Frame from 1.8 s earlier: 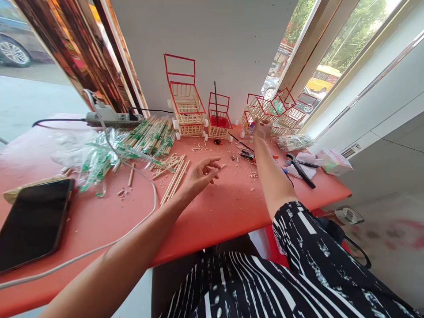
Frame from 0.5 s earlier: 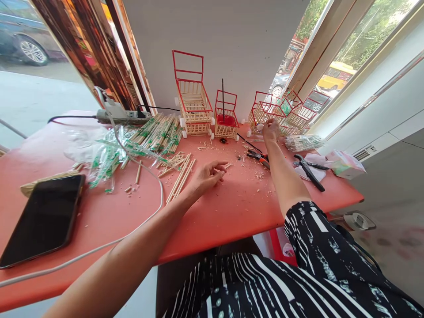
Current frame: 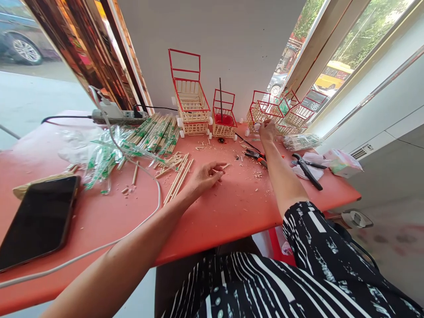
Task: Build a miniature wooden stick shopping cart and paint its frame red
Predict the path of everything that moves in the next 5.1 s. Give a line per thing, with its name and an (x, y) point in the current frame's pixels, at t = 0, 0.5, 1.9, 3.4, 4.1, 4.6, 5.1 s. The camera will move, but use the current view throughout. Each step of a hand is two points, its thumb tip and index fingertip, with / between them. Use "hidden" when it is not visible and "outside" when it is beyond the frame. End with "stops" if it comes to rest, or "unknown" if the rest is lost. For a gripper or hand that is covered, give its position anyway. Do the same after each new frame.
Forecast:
short wooden stick piece: (226, 166) (227, 166) (227, 175) (219, 174) (218, 172) stops
bunch of wooden chopsticks: (178, 178) (178, 178) (178, 178) (178, 178) (178, 178) (183, 168) (219, 163)
left hand: (226, 174)/(227, 165) (225, 168)/(225, 174) (234, 177)/(216, 190) unknown
right hand: (262, 125)/(262, 123) (244, 136)/(247, 142) (220, 177)/(231, 180) (215, 175)/(227, 184) (220, 169)/(229, 178) (219, 168)/(228, 178) (223, 157)/(222, 162)

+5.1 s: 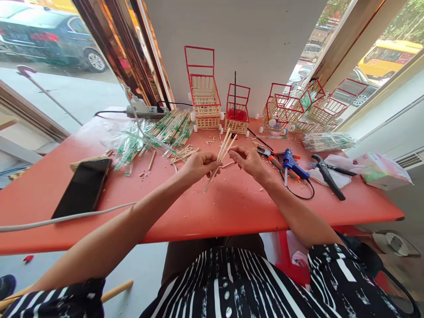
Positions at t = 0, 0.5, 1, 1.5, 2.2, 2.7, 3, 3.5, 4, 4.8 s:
bunch of wooden chopsticks: (220, 157) (229, 164) (233, 152) (228, 158) (227, 163) (227, 163) (228, 162) (232, 157) (232, 151) (218, 161)
wooden chopstick: hidden hidden hidden hidden hidden hidden hidden (219, 150) (216, 157) (217, 163)
left hand: (228, 165)/(219, 168) (238, 169)/(231, 175) (208, 151)/(207, 152) (233, 173)/(230, 174) (232, 175)/(229, 177) (232, 176)/(229, 178) (232, 176)/(230, 177) (212, 160)/(210, 164) (223, 168)/(225, 168) (209, 158)/(211, 163)
right hand: (225, 151)/(227, 157) (227, 148)/(228, 156) (225, 154)/(231, 162) (219, 156)/(227, 167) (226, 152)/(229, 159) (225, 153)/(227, 160) (225, 153)/(227, 159) (233, 145)/(233, 151) (227, 148)/(230, 156) (227, 166)/(226, 169)

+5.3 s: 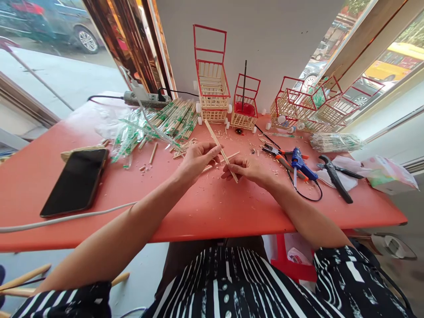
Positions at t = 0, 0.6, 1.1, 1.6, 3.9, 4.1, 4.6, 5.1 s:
bunch of wooden chopsticks: (221, 151) (228, 171) (227, 173) hidden hidden hidden hidden hidden
wooden chopstick: hidden hidden hidden (217, 162) (220, 161) (218, 161) (219, 157) (218, 153)
black cutting pliers: (335, 178) (335, 178) (335, 178) (335, 178) (367, 181) (395, 169) (268, 171) (237, 164)
left hand: (227, 147)/(222, 150) (241, 168)/(233, 171) (238, 166)/(232, 170) (227, 156)/(223, 159) (225, 154)/(226, 159) (228, 155)/(226, 159) (231, 154)/(224, 160) (227, 151)/(218, 157)
right hand: (221, 166)/(224, 173) (230, 156)/(233, 160) (226, 159)/(234, 164) (230, 154)/(241, 165) (359, 188)/(374, 188) (374, 171)/(383, 178) (258, 172)/(263, 179) (226, 168)/(238, 175)

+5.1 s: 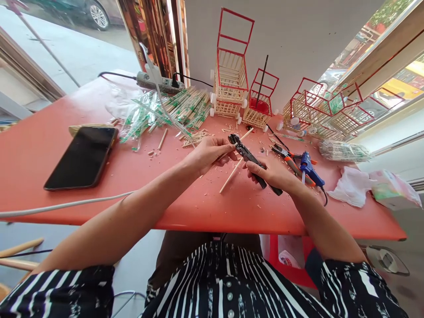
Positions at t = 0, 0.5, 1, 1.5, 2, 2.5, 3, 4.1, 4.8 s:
wooden chopstick: (232, 148) (236, 148) (238, 145) (237, 144) (238, 144) (241, 135) (220, 122) (220, 153) (227, 156)
black cutting pliers: (252, 161) (255, 160) (258, 159) (257, 159) (258, 158) (262, 155) (252, 167) (257, 164) (259, 161)
left hand: (241, 146)/(231, 152) (232, 129)/(232, 147) (229, 123)/(231, 141) (236, 133)/(233, 146) (234, 137)/(233, 150) (234, 140)/(229, 135) (228, 114)/(222, 125) (240, 145)/(222, 139) (241, 140)/(231, 143)
right hand: (240, 163)/(248, 173) (245, 163)/(254, 174) (248, 158)/(255, 171) (247, 158)/(253, 171) (247, 158)/(254, 170) (254, 154)/(257, 168) (253, 165)/(244, 181) (252, 165)/(253, 177) (250, 163)/(254, 174)

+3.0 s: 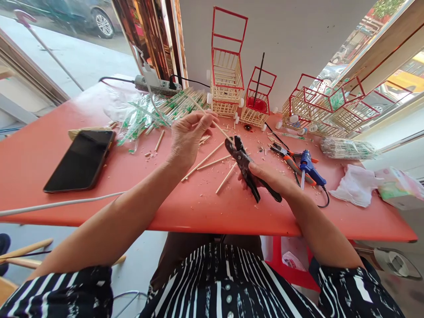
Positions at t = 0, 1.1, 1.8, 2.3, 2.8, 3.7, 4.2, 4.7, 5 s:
wooden chopstick: (212, 121) (214, 153) (222, 155) (226, 150) (228, 155) (233, 145) (235, 140) stops
black cutting pliers: (248, 166) (253, 163) (255, 160) (254, 161) (250, 165) (256, 158) (256, 155) stops
left hand: (220, 113)/(215, 124) (234, 144)/(216, 138) (236, 139)/(226, 142) (238, 150)/(229, 155) (241, 148)/(233, 157) (227, 130)/(231, 147) (201, 109)/(225, 125) stops
right hand: (247, 164)/(240, 180) (246, 164)/(249, 177) (244, 162)/(251, 173) (243, 161)/(251, 173) (238, 167)/(249, 178) (245, 155)/(252, 171) (245, 154)/(253, 168) (246, 158)/(257, 170) (246, 159)/(262, 170)

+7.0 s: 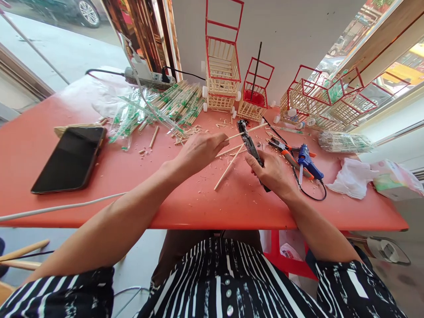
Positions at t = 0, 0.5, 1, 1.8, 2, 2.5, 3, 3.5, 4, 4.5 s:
left hand: (229, 142)/(221, 153) (228, 138)/(222, 149) (231, 144)/(225, 153) (230, 142)/(227, 154) (224, 141)/(222, 152) (228, 144)/(232, 143) (237, 131)/(228, 153) (215, 105)/(229, 138) (230, 143)/(232, 149) (227, 143)/(228, 152)
right hand: (242, 153)/(254, 167) (243, 151)/(253, 168) (254, 161)/(253, 172) (252, 147)/(251, 161) (249, 145)/(250, 160) (249, 150)/(259, 164) (253, 148)/(258, 166) (257, 146)/(257, 165) (253, 149)/(258, 169) (250, 149)/(258, 169)

